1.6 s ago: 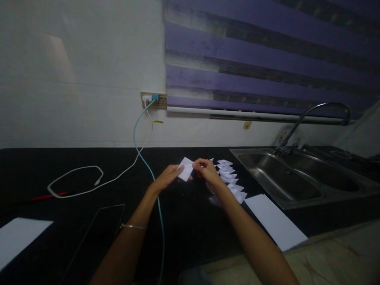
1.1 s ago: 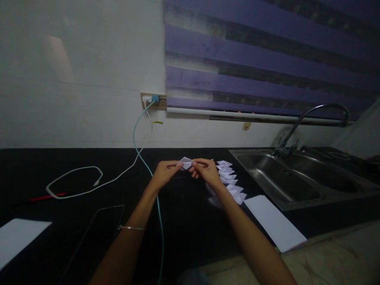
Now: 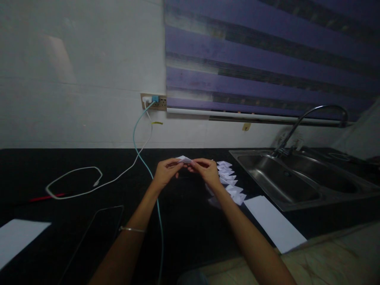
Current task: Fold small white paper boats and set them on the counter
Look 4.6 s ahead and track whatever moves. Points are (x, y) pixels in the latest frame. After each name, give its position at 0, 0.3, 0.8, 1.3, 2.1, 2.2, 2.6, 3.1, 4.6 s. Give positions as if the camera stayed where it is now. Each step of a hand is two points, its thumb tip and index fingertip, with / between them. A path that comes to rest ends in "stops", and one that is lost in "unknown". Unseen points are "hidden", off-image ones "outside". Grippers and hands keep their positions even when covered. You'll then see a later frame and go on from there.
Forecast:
folded white paper boat: (185, 160) (182, 160) (182, 161) (184, 164) (186, 172) (187, 173) (188, 176) (187, 176) (187, 165)
left hand: (185, 164)/(184, 162) (184, 164)/(181, 166) (184, 164)/(177, 156) (187, 168)/(183, 159) (187, 168)/(188, 173) (189, 169)/(189, 173) (192, 176)/(191, 185) (192, 176)/(190, 184) (184, 164)/(188, 168)
right hand: (192, 163)/(190, 162) (191, 165)/(190, 164) (192, 164)/(194, 158) (192, 162)/(192, 161) (191, 164)/(189, 165) (191, 164)/(189, 166) (190, 166)/(188, 169) (189, 172)/(189, 172) (190, 166)/(189, 175)

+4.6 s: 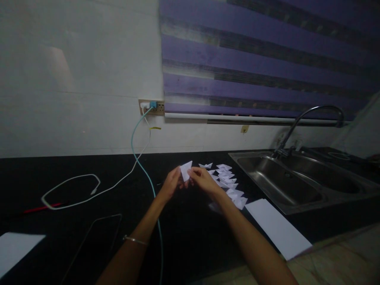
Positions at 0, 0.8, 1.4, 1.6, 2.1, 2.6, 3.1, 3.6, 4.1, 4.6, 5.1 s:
folded white paper boat: (186, 170) (186, 173) (187, 169) (189, 170) (190, 173) (193, 175) (191, 174) (189, 170) (186, 167) (187, 166) (184, 164)
left hand: (182, 169)/(187, 173) (185, 170)/(188, 177) (191, 176)/(186, 165) (190, 180)/(188, 165) (190, 182)/(191, 167) (193, 186)/(191, 176) (191, 181)/(187, 176) (190, 179)/(187, 175) (181, 168)/(184, 171) stops
right hand: (189, 171)/(189, 181) (185, 177)/(188, 179) (187, 175)/(189, 174) (189, 174)/(191, 174) (192, 172)/(193, 175) (193, 172)/(194, 177) (195, 171)/(193, 169) (190, 175)/(189, 166) (192, 172)/(192, 164) (193, 169)/(194, 164) (194, 164)/(191, 167)

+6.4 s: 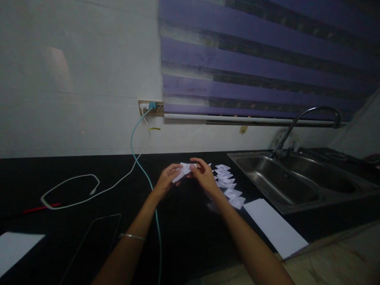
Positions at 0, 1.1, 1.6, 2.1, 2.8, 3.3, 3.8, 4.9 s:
folded white paper boat: (184, 170) (184, 164) (181, 171) (182, 174) (183, 173) (182, 179) (184, 173) (182, 174)
left hand: (182, 171)/(182, 168) (181, 169)/(179, 168) (183, 171)/(179, 160) (183, 175)/(184, 166) (181, 174)/(181, 172) (182, 175)/(179, 173) (183, 179)/(182, 172) (175, 175)/(178, 174)
right hand: (191, 167)/(190, 161) (191, 168)/(190, 159) (190, 171)/(186, 162) (189, 172)/(184, 164) (189, 172)/(187, 162) (188, 176)/(188, 171) (191, 170)/(195, 168) (191, 174)/(186, 172)

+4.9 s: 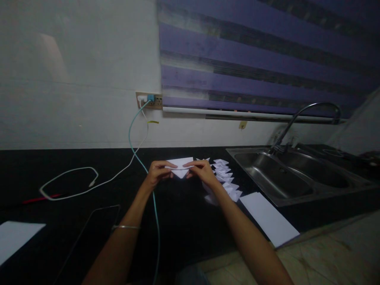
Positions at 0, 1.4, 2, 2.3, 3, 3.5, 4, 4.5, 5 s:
left hand: (173, 168)/(176, 167) (182, 169)/(181, 169) (182, 168)/(181, 169) (181, 166)/(180, 174) (178, 164)/(179, 174) (178, 162)/(178, 175) (181, 167)/(183, 176) (178, 164)/(176, 175) (176, 160)/(177, 162)
right hand: (189, 167)/(184, 166) (184, 167)/(189, 158) (184, 168)/(188, 163) (186, 165)/(190, 161) (192, 159)/(191, 160) (193, 158)/(192, 158) (192, 158)/(193, 158) (193, 158)/(192, 159) (190, 160)/(188, 160)

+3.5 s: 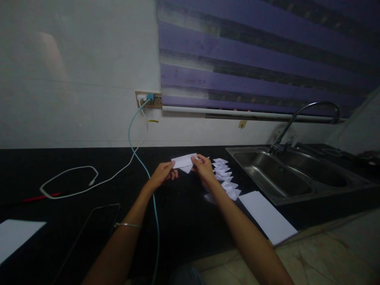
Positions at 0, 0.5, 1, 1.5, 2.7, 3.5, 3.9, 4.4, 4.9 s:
folded white paper boat: (185, 162) (185, 163) (184, 161) (182, 159) (178, 161) (180, 161) (180, 160) (180, 158) (175, 161)
left hand: (177, 161)/(177, 174) (181, 166)/(183, 175) (177, 163)/(176, 174) (176, 159)/(177, 161) (174, 161)/(175, 162) (176, 162)/(175, 161) (176, 162)/(173, 156) (176, 161)/(173, 153) (182, 165)/(178, 176)
right hand: (192, 157)/(192, 157) (192, 157)/(193, 157) (192, 157)/(191, 158) (190, 159)/(187, 159) (189, 163)/(187, 161) (189, 160)/(189, 162) (190, 161)/(192, 159) (189, 160)/(188, 161) (184, 163)/(185, 163)

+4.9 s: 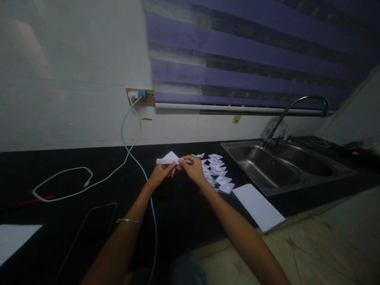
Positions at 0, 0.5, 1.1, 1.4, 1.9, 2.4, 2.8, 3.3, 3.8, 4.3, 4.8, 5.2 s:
folded white paper boat: (170, 159) (171, 159) (170, 158) (171, 158) (172, 157) (169, 161) (167, 159) (174, 165) (176, 169) (178, 173) (174, 178) (173, 173)
left hand: (177, 163)/(174, 173) (170, 157)/(174, 170) (164, 156)/(161, 170) (160, 154)/(158, 169) (169, 158)/(166, 170) (168, 158)/(166, 166) (166, 154)/(168, 159) (176, 159)/(178, 168) (178, 163)/(181, 172) (181, 171)/(181, 173) (178, 169)/(177, 175) (175, 164)/(174, 172)
right hand: (179, 160)/(179, 161) (180, 160)/(180, 161) (180, 160)/(180, 160) (181, 159)/(180, 161) (182, 158)/(181, 160) (174, 166)/(175, 172) (172, 170)/(171, 171) (182, 157)/(180, 163) (180, 161)/(182, 168) (182, 168)/(181, 171) (181, 170)/(180, 173) (182, 161)/(180, 162)

